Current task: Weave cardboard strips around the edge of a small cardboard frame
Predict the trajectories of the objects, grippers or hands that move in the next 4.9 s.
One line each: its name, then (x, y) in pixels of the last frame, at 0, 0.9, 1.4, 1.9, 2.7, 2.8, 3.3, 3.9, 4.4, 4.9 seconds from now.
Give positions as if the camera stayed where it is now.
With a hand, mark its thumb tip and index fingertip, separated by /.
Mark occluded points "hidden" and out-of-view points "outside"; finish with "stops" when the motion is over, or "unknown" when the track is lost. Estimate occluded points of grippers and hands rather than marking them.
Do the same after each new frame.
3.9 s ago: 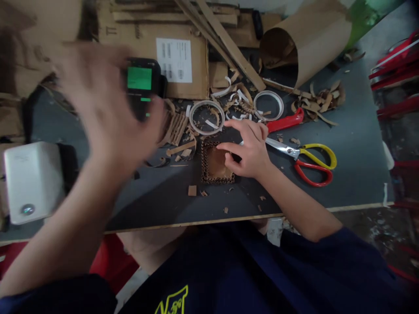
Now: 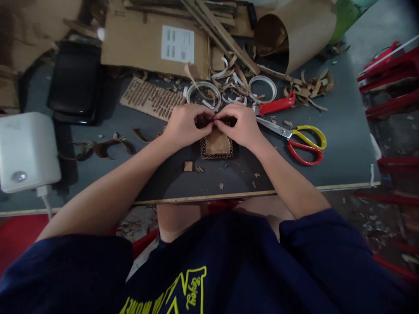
left hand: (210, 124)/(214, 119) (219, 133)/(217, 131) (219, 133)/(219, 135) (206, 115)/(210, 113) (209, 120)/(210, 122) (210, 120)/(211, 122) (210, 119)/(212, 121) (211, 121)/(212, 123) stops
right hand: (216, 123)/(214, 121) (222, 108)/(214, 118) (219, 113)/(212, 118) (224, 119)/(216, 113) (226, 132)/(214, 124) (226, 133)/(214, 123) (226, 132)/(214, 123) (226, 132)/(215, 126) (226, 132)/(216, 125) (229, 122)/(214, 123)

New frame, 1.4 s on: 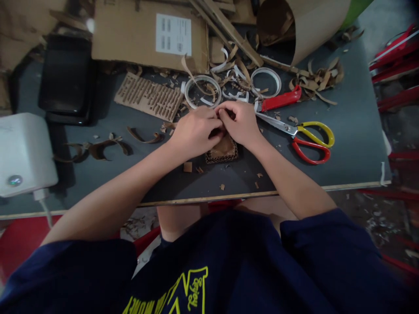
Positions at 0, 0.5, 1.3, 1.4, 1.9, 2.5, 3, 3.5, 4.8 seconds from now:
left hand: (219, 131)/(219, 133) (205, 113)/(209, 110) (209, 118)/(210, 120) (209, 117)/(210, 120) (209, 117)/(211, 119) (210, 119)/(211, 120) (210, 118)/(211, 121) (208, 117)/(209, 122) (206, 121)/(208, 120)
right hand: (218, 110)/(211, 115) (224, 117)/(215, 110) (226, 130)/(214, 122) (226, 131)/(213, 121) (227, 130)/(213, 121) (226, 130)/(214, 124) (226, 130)/(215, 122) (229, 120)/(214, 121) (218, 120)/(199, 119)

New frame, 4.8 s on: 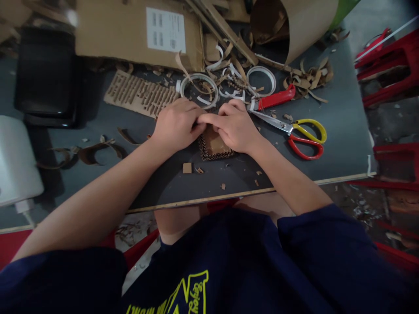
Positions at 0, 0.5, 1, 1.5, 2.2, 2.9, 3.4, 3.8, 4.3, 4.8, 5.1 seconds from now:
small woven cardboard frame: (215, 139) (216, 138) (221, 135) (217, 126) (211, 115) (217, 136) (218, 137) (223, 138) (221, 135) stops
short corrugated cardboard strip: hidden hidden hidden hidden hidden hidden hidden hidden hidden (221, 108) (221, 116)
left hand: (204, 120)/(205, 119) (205, 119)/(205, 120) (210, 130)/(213, 111) (211, 148)/(213, 100) (211, 136)/(205, 85) (213, 152)/(211, 141) (215, 139)/(206, 139) (216, 136)/(213, 136) (207, 126)/(206, 128) (217, 111)/(219, 101) (211, 113)/(216, 114)
right hand: (217, 120)/(197, 119) (220, 126)/(221, 134) (227, 121)/(221, 114) (232, 107)/(221, 101) (219, 132)/(227, 79) (243, 122)/(223, 93) (247, 102)/(244, 85) (248, 98)/(248, 90) (238, 101)/(231, 95) (230, 108)/(225, 108) (228, 117)/(223, 117)

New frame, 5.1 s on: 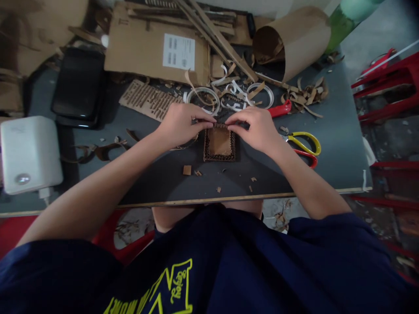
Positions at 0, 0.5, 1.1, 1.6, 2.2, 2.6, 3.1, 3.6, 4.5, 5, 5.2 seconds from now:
scissors with red and yellow handles: (286, 141) (286, 141) (286, 141) (286, 141) (285, 149) (277, 155) (242, 145) (234, 148) (256, 123) (277, 130) (282, 132)
short corrugated cardboard strip: (221, 126) (220, 122) (218, 123) (212, 121) (209, 117) (219, 126) (214, 121) (215, 127) (194, 113) (217, 124) (222, 124)
left hand: (212, 122)/(216, 123) (212, 122)/(215, 118) (215, 121)/(214, 126) (208, 119)/(209, 119) (206, 117)/(204, 122) (214, 124)/(209, 129) (211, 120)/(208, 127) (213, 125)/(210, 132) (200, 111)/(195, 119) (214, 125)/(217, 125) (221, 126)/(215, 133)
right hand: (227, 127)/(223, 126) (228, 123)/(225, 124) (221, 129)/(223, 129) (232, 136)/(240, 140) (293, 165)/(291, 153) (264, 174)/(272, 155) (237, 158)/(246, 167) (226, 163)/(250, 173) (243, 149)/(254, 150) unknown

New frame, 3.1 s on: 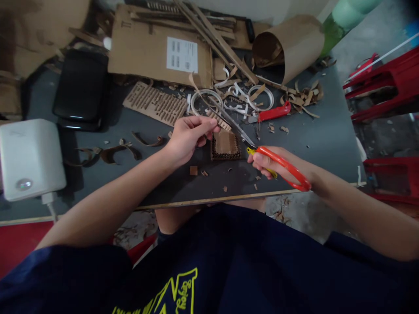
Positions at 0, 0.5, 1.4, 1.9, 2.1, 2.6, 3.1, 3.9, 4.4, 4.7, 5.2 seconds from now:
scissors with red and yellow handles: (251, 144) (243, 147) (266, 124) (282, 129) (286, 131) (278, 142) (284, 141) stops
short corrugated cardboard strip: (221, 122) (221, 128) (200, 114) (222, 125) (227, 125) (227, 126) stops
left hand: (218, 121)/(215, 128) (220, 126)/(217, 133) (206, 112)/(202, 120) (220, 125)/(222, 126) (226, 126)/(219, 133) (228, 131)/(226, 132) (222, 137)/(223, 120) (218, 136)/(222, 129) stops
right hand: (247, 157)/(252, 166) (236, 162)/(256, 172) (252, 148)/(260, 149) unknown

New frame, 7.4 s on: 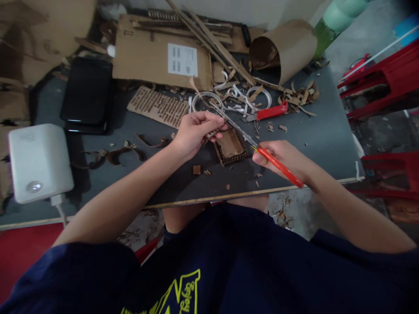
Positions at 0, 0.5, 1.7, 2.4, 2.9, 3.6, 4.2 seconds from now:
small woven cardboard frame: (230, 144) (230, 144) (230, 144) (230, 145) (226, 146) (220, 144) (226, 147)
scissors with red and yellow handles: (251, 142) (249, 141) (294, 140) stops
short corrugated cardboard strip: (216, 129) (216, 131) (226, 127) (224, 130) (222, 129) (222, 128) (227, 130)
left hand: (224, 118)/(223, 125) (225, 123)/(222, 125) (222, 130)/(220, 125) (216, 131)/(220, 129) (212, 131)/(218, 129) (214, 127)/(220, 124) (220, 128)/(222, 128)
right hand: (243, 159)/(266, 163) (240, 155)/(270, 161) (231, 128)/(229, 125) (229, 128)/(226, 131) (229, 130)/(225, 132) (230, 130)/(227, 132) (235, 132)/(233, 134)

